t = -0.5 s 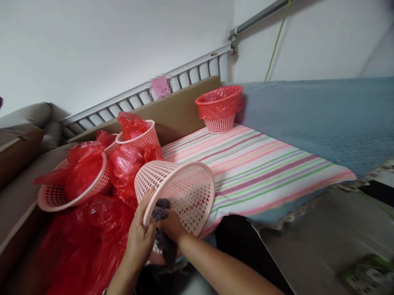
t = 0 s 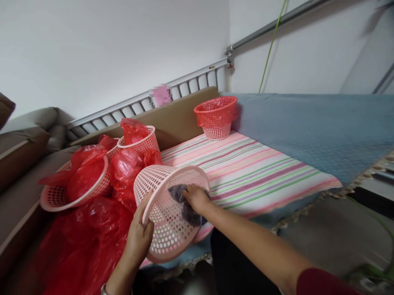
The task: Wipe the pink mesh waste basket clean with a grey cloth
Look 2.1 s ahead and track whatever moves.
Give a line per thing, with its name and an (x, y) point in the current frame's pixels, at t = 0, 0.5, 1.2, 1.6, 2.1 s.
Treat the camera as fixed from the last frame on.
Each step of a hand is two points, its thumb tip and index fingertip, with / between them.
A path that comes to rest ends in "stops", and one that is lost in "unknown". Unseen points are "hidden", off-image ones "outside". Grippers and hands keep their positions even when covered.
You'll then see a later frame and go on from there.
pink mesh waste basket: (171, 208) (172, 202) (172, 204) (175, 197) (172, 204)
grey cloth: (186, 204) (185, 205) (183, 207) (186, 208) (165, 244)
left hand: (150, 220)/(152, 196) (149, 222)/(149, 198) (155, 234)/(140, 215) (177, 176)/(179, 157) (157, 199)/(164, 178)

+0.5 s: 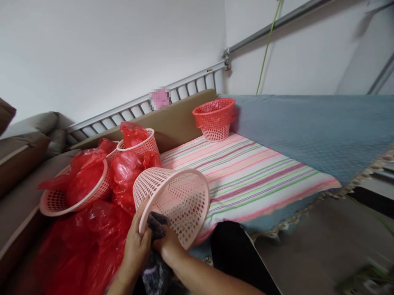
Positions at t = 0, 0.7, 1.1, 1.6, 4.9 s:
pink mesh waste basket: (171, 205) (171, 207) (174, 201) (171, 208) (158, 213)
grey cloth: (185, 208) (183, 210) (186, 211) (165, 248) hidden
left hand: (149, 226)/(148, 202) (154, 238)/(140, 219) (176, 179)/(178, 160) (156, 202)/(163, 181) (147, 225)/(147, 205)

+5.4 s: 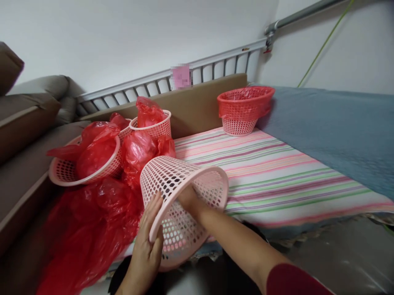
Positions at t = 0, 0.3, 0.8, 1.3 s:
pink mesh waste basket: (183, 206) (184, 204) (186, 204) (202, 204)
grey cloth: hidden (181, 197) (182, 207) (196, 205)
left hand: (161, 225)/(161, 202) (152, 232)/(152, 215) (165, 240)/(159, 225) (172, 230)/(156, 202)

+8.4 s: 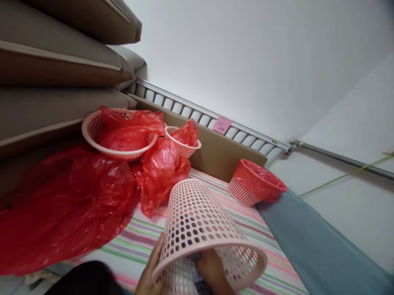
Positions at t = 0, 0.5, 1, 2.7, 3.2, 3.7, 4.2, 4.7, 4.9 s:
pink mesh waste basket: (202, 238) (205, 238) (201, 237) (206, 243) (206, 241) (206, 245) (198, 239) (199, 237) (196, 235)
grey cloth: (197, 266) hidden hidden (169, 272) (169, 269) (168, 266) (166, 245) (185, 228) (173, 232)
left hand: (161, 274)/(162, 237) (165, 281)/(168, 239) (165, 269)/(163, 236) (163, 273)/(168, 239) (165, 270)/(172, 249) (168, 258)/(166, 237) (158, 244)/(159, 224) (161, 241)/(160, 222) (160, 241)/(159, 224)

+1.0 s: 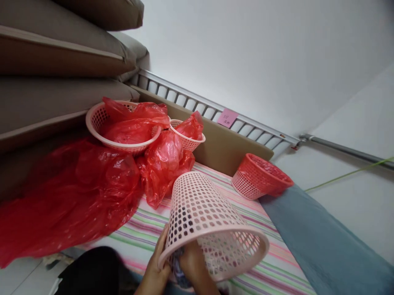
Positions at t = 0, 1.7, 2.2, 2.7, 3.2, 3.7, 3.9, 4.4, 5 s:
pink mesh waste basket: (206, 228) (211, 234) (211, 232) (211, 235) (202, 230) (204, 228) (201, 226) (197, 227) (196, 226)
grey cloth: hidden (175, 259) (174, 256) (173, 253) (172, 234) (189, 219) (178, 223) (173, 228) (182, 216)
left hand: (171, 256)/(168, 227) (169, 260)/(173, 229) (171, 257)/(178, 239) (174, 246)/(171, 227) (164, 234)/(165, 215) (167, 231)/(165, 213) (166, 231)/(164, 215) (166, 238)/(165, 222) (166, 236)/(165, 219)

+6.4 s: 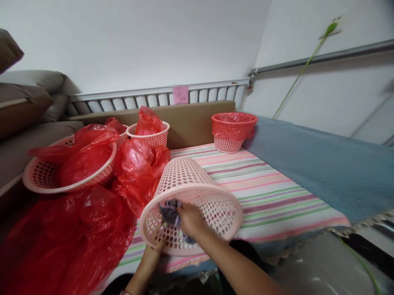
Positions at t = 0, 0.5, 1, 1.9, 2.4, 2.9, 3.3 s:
grey cloth: (172, 216) (175, 234) (174, 209) (173, 234) (174, 209) (172, 225) (171, 241)
left hand: (168, 233)/(163, 219) (164, 233)/(163, 225) (168, 229)/(163, 221) (168, 233)/(169, 228) (158, 228)/(157, 216) (161, 228)/(160, 216) (153, 225)/(157, 222)
right hand: (182, 219)/(177, 211) (190, 229)/(184, 220) (177, 216)/(176, 199) (181, 259)/(178, 240) (179, 209)/(177, 200) unknown

